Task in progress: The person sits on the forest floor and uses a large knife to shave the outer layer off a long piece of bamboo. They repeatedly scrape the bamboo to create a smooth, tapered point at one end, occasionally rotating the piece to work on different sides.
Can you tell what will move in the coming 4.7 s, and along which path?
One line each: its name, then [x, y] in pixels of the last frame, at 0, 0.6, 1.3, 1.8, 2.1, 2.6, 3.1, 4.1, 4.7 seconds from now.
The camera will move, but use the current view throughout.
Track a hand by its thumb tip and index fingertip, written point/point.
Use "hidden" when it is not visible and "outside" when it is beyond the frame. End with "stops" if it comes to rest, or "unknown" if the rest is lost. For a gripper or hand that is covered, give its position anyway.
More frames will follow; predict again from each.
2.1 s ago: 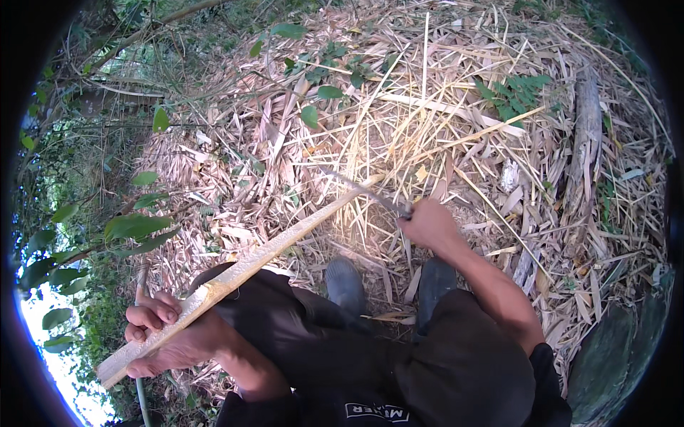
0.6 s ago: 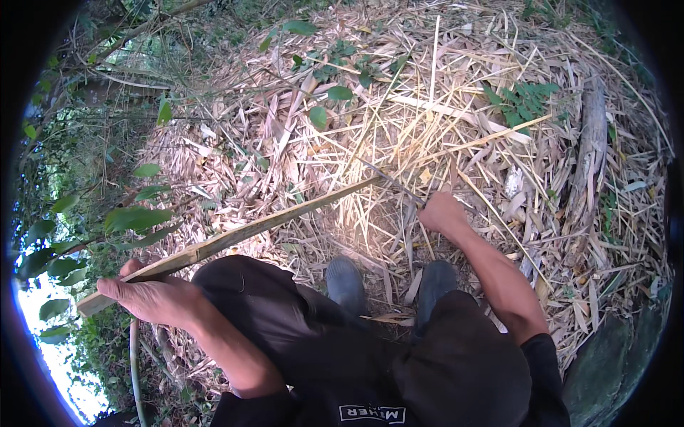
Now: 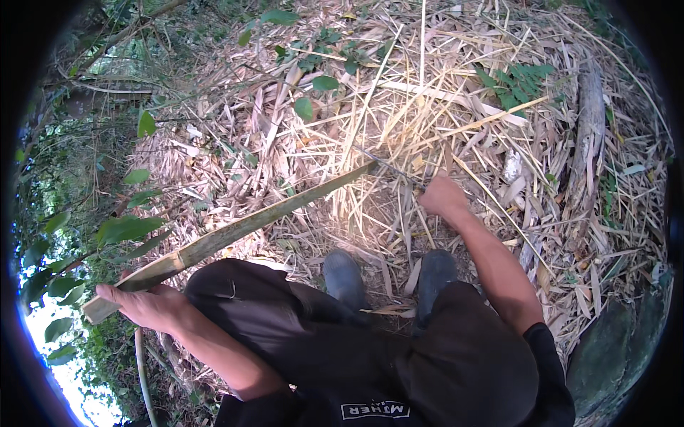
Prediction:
long tapered bamboo strip: [227, 235] [218, 238] [235, 266] [238, 270] [227, 256] [227, 244] [225, 248] [234, 267] [229, 279]
large knife with holes in the blade: [400, 175] [409, 164] [368, 188] [347, 190] [377, 176] [378, 165] [379, 173] [415, 170] [414, 180]
left hand: [101, 289]/[116, 272] [104, 282]/[114, 267] [112, 340]/[137, 332] [118, 340]/[143, 343] [110, 317]/[120, 313] [107, 299]/[110, 298] [111, 307]/[117, 302] [103, 319]/[122, 331] [120, 328]/[133, 318]
right hand: [425, 193]/[438, 195] [433, 182]/[439, 184] [390, 212]/[405, 212] [377, 221]/[390, 219] [386, 199]/[400, 199] [395, 191]/[407, 194] [400, 196]/[416, 195] [428, 194]/[445, 200] [433, 204]/[445, 211]

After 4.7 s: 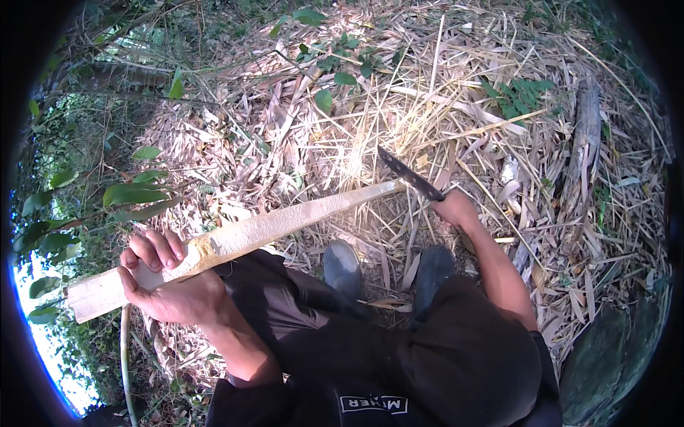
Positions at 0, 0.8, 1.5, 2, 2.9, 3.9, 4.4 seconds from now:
long tapered bamboo strip: [240, 237] [229, 217] [221, 224] [258, 231] [344, 277] [370, 267] [355, 254]
large knife with holes in the blade: [417, 181] [425, 179] [425, 180] [427, 173] [375, 246] [410, 202] [420, 202]
left hand: [116, 272]/[134, 263] [131, 235]/[127, 223] [117, 236]/[128, 211] [145, 266]/[183, 273] outside/[327, 402] [356, 421]/[346, 399] [299, 348]/[294, 323]
right hand: [434, 205]/[444, 213] [442, 201]/[446, 209] [443, 204]/[445, 209] [441, 209]/[446, 206] [421, 258]/[424, 242] [434, 235]/[442, 227] [440, 230]/[450, 226]

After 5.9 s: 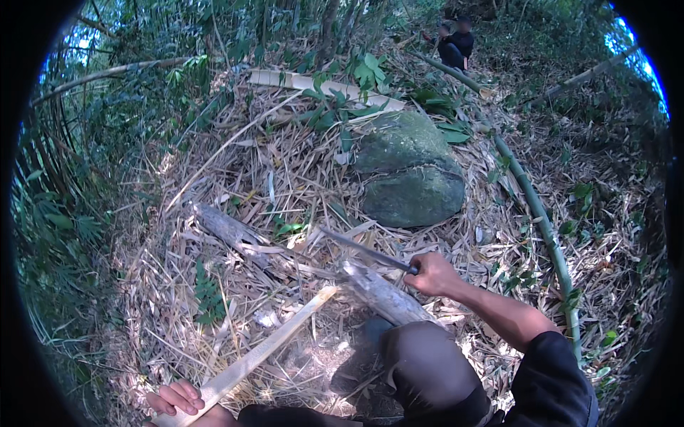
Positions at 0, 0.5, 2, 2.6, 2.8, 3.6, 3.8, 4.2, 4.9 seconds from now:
long tapered bamboo strip: [240, 368] [277, 280] [461, 19] [455, 13] [457, 16] [463, 23] [462, 22] [470, 26] [477, 32]
large knife with holes in the blade: [379, 257] [443, 160] [438, 152] [437, 151] [438, 152] [464, 128] [479, 123] [440, 142] [461, 131]
left hand: [148, 426]/[171, 411] [138, 354]/[181, 325] [466, 5]/[460, 19] [463, 14]/[456, 25] [467, 23]/[460, 34] [473, 28]/[467, 36] [473, 27]/[466, 36] [481, 29]/[474, 38] [488, 43]/[482, 43]
right hand: [408, 279]/[415, 273] [456, 186]/[461, 187] [448, 174]/[458, 169] [445, 172]/[455, 170] [445, 174]/[456, 171] [465, 150]/[463, 153] [473, 139]/[472, 142] [447, 168]/[448, 172] [457, 152]/[459, 153]

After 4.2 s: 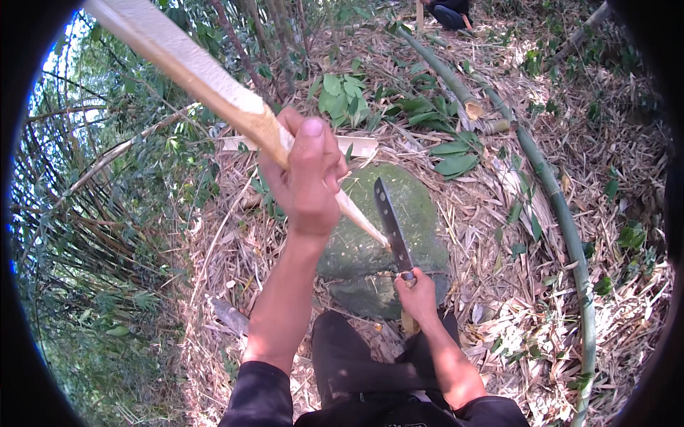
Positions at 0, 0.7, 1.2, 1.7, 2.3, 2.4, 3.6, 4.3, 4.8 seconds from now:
long tapered bamboo strip: [271, 137] [306, 130] [299, 157] [310, 154] [266, 182] [255, 185] [212, 227] [262, 166] [245, 183]
large knife with holes in the blade: [395, 237] [415, 230] [392, 239] [388, 240] [381, 241] [376, 241] [378, 235] [404, 224] [385, 228]
left hand: [311, 116]/[313, 147] [355, 135]/[338, 149] [350, 170]/[344, 186] [358, 172]/[348, 185] [318, 188]/[312, 198] [313, 189]/[306, 200] [269, 226]/[268, 223] [321, 186]/[324, 201] [301, 196]/[308, 209]
right hand: [399, 281]/[405, 281] [401, 275]/[407, 273] [394, 284]/[402, 282] [389, 280]/[395, 278] [383, 280]/[388, 277] [383, 282]/[389, 279] [382, 282]/[390, 282] [394, 272]/[397, 271] [385, 279]/[393, 276]

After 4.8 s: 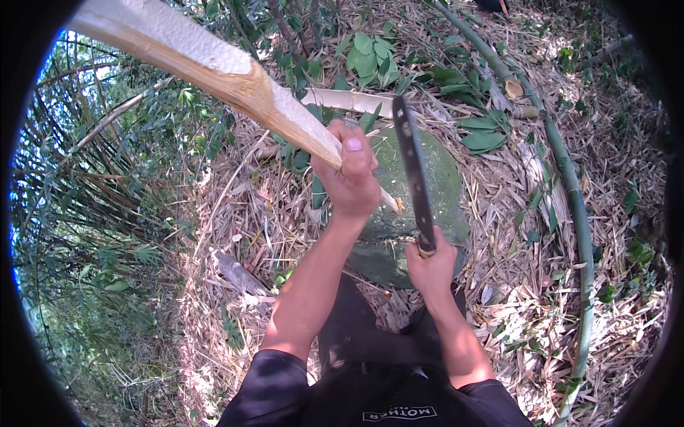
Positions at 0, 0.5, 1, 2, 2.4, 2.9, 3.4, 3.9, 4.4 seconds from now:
long tapered bamboo strip: [286, 115] [254, 139] [221, 178] [211, 211] [212, 242] [213, 218] [270, 96] [343, 64] [317, 69]
large knife with holes in the blade: [418, 190] [411, 214] [399, 221] [413, 230] [421, 225] [418, 229] [418, 195] [435, 189] [409, 215]
left hand: [353, 135]/[354, 153] [311, 136]/[320, 156] [260, 159]/[285, 176] [265, 185]/[290, 200] [255, 217]/[287, 222] [259, 199]/[288, 208] [325, 105]/[341, 138] [400, 97]/[386, 125] [380, 107]/[373, 130]
right hand: [412, 244]/[420, 242] [412, 251]/[421, 246] [406, 263]/[417, 256] [416, 267]/[426, 260] [421, 266]/[431, 260] [416, 266]/[421, 264] [419, 248]/[426, 241] [423, 239]/[426, 240] [402, 255]/[409, 252]

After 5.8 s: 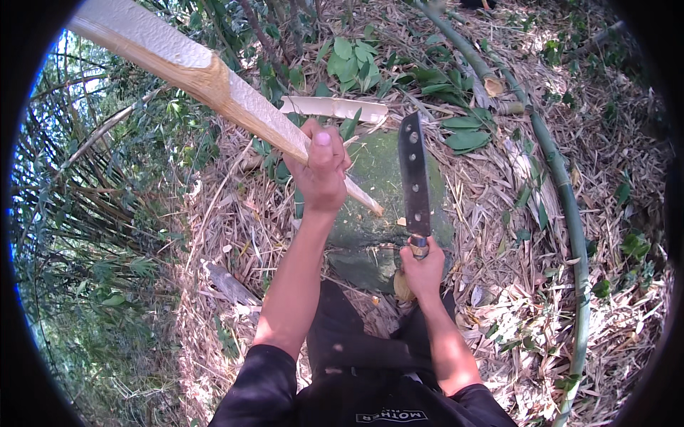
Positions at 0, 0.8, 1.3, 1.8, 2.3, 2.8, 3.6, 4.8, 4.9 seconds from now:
long tapered bamboo strip: [254, 113] [253, 111] [259, 117] [266, 107] [264, 121] [319, 82] [253, 92] [273, 101] [286, 95]
large knife with holes in the blade: [416, 192] [400, 217] [404, 214] [399, 207] [416, 196] [402, 197] [383, 195] [389, 185] [380, 198]
left hand: [318, 129]/[320, 153] [320, 141]/[332, 156] [328, 150]/[342, 170] [346, 140]/[346, 160] [350, 145]/[350, 163] [377, 141]/[373, 158] [332, 134]/[328, 154] [319, 130]/[320, 150] [324, 128]/[324, 149]
right hand: [405, 250]/[410, 245] [398, 265]/[405, 260] [403, 266]/[409, 262] [403, 255]/[406, 253] [411, 246]/[414, 243] [402, 248]/[409, 243] [387, 243]/[393, 242] [390, 237]/[397, 230] [389, 239]/[395, 233]

